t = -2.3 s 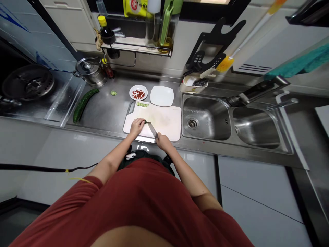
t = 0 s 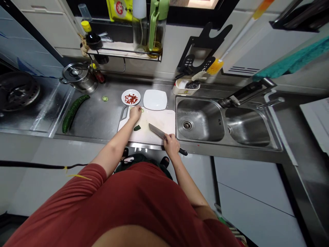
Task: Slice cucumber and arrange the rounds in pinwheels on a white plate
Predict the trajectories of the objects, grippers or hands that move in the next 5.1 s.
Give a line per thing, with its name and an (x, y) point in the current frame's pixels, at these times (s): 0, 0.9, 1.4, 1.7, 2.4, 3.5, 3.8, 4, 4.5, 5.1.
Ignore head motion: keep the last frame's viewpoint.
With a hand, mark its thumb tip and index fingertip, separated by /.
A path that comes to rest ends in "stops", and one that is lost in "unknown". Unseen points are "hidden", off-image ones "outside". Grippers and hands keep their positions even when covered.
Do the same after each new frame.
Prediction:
kitchen knife with black handle: (166, 137) (163, 138) (157, 136) (152, 135) (147, 135) (147, 135) (144, 132) (142, 129) (145, 133) (144, 132)
left hand: (139, 110)/(142, 109) (130, 115)/(130, 113) (135, 126)/(137, 125) (136, 128)/(138, 126) stops
right hand: (166, 140)/(165, 135) (163, 138)/(163, 135) (157, 138)/(156, 135) (152, 137)/(152, 137) (148, 136)/(148, 137) (149, 138)/(147, 138) (147, 136)/(145, 135) (145, 133)/(143, 132) (147, 137)/(146, 136) (146, 136)/(145, 135)

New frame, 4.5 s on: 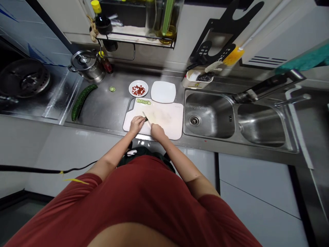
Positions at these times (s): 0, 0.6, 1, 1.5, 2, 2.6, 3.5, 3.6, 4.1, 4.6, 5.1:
kitchen knife with black handle: (151, 125) (151, 125) (149, 122) (148, 120) (151, 126) (146, 118) (148, 121) (148, 120) (154, 129) (165, 126) (169, 128)
left hand: (144, 120)/(146, 119) (144, 120)/(146, 119) (144, 120)/(146, 119) (144, 120)/(146, 119) (145, 121)/(146, 119) (144, 121)/(146, 119) (144, 121)/(146, 119) (144, 121)/(146, 119) (144, 120)/(146, 119) (143, 119)/(143, 116) (152, 115)/(152, 112)
right hand: (154, 130)/(152, 129) (153, 129)/(151, 128) (152, 127)/(150, 126) (150, 124)/(148, 123) (155, 131)/(152, 130) (148, 120)/(147, 121) (150, 124)/(149, 123) (150, 124)/(148, 123) (156, 132)/(155, 131) (166, 128)/(164, 123) (167, 127)/(165, 120)

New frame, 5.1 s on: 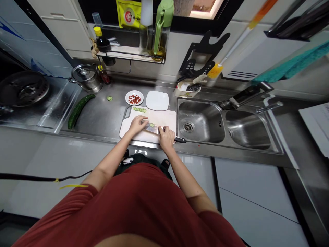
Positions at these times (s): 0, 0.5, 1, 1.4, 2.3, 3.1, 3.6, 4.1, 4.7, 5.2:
short dark green cucumber stub: (140, 127) (140, 127) (140, 127) (140, 127) (139, 126) (119, 114) stops
thin cucumber round: (152, 125) (149, 121) (146, 111) (146, 110) (146, 111) (146, 111) (146, 111) (146, 111) (146, 111) (144, 117)
left hand: (148, 121)/(148, 119) (148, 120)/(148, 120) (145, 111)/(145, 112) (144, 110)/(145, 110) (143, 129)/(140, 122) (121, 115)/(118, 113) (122, 115)/(117, 112) (144, 112)/(144, 109) (145, 111)/(147, 110) (143, 118)/(142, 116)
right hand: (161, 133)/(159, 127) (164, 135)/(162, 130) (165, 135)/(165, 132) stops

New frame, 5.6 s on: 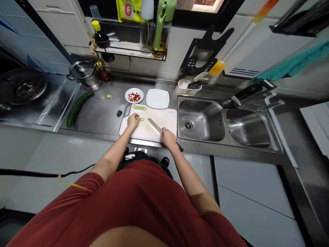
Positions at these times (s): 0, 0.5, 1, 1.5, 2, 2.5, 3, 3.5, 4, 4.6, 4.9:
kitchen knife with black handle: (163, 133) (158, 132) (156, 131) (154, 129) (154, 130) (152, 128) (155, 129) (160, 132) (165, 132) stops
thin cucumber round: (142, 119) (142, 119) (142, 120) (142, 120) (142, 120) (142, 119) (142, 120) (142, 120) (136, 115) hidden hidden
left hand: (140, 119)/(139, 117) (140, 118)/(138, 117) (140, 118)/(138, 117) (140, 118)/(138, 117) (140, 118)/(138, 117) (140, 118)/(138, 117) (140, 118)/(138, 117) (142, 120)/(142, 118) (137, 114)/(136, 115) (137, 112)/(139, 109) (144, 111)/(145, 108)
right hand: (164, 133)/(162, 131) (159, 132)/(157, 131) (158, 134)/(156, 131) (156, 132)/(154, 130) (157, 133)/(154, 131) (155, 130)/(153, 129) (158, 132)/(156, 131) (161, 133)/(160, 132) (165, 133)/(166, 133) stops

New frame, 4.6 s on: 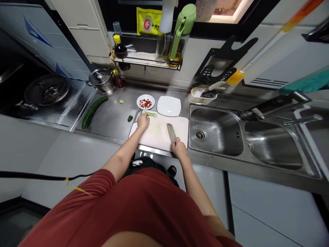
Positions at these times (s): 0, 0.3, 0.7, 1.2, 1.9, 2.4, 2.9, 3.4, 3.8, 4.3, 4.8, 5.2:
kitchen knife with black handle: (174, 141) (174, 141) (174, 141) (173, 141) (164, 142) (164, 141) (162, 137) stops
thin cucumber round: (155, 115) (155, 115) (155, 116) (154, 125) stops
left hand: (147, 118)/(149, 116) (154, 118)/(155, 115) (155, 116)/(155, 115) (152, 125)/(152, 123) stops
right hand: (174, 142)/(175, 141) (174, 142)/(175, 141) (174, 143)/(175, 141) (174, 142)/(175, 141) (166, 144)/(165, 142) (167, 144)/(164, 141) (165, 140)/(163, 139) stops

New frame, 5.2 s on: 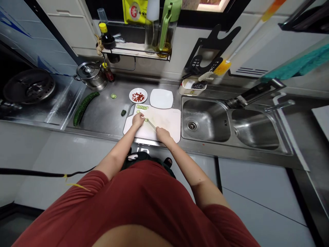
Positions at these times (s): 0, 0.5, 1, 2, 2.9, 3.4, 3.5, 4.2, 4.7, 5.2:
kitchen knife with black handle: (157, 130) (163, 132) (168, 131) (168, 131) (168, 131) (158, 133) (158, 133) (162, 131) (164, 130) (164, 129)
thin cucumber round: (147, 120) (146, 120) (141, 115) hidden (138, 112) stops
thin cucumber round: (146, 108) (146, 108) (146, 108) (146, 107) (147, 115) (148, 120) (147, 120) (148, 120) (114, 98) (115, 96)
left hand: (144, 118)/(144, 117) (146, 121)/(146, 119) (142, 115)/(140, 115) (146, 109)/(146, 106) unknown
right hand: (159, 132)/(157, 131) (164, 134)/(163, 133) (170, 133)/(170, 132) (169, 133)/(169, 130) (169, 133)/(169, 130) (161, 135)/(159, 132) (160, 135)/(158, 132) (163, 133)/(162, 130) (165, 131)/(165, 129) (165, 131)/(165, 130)

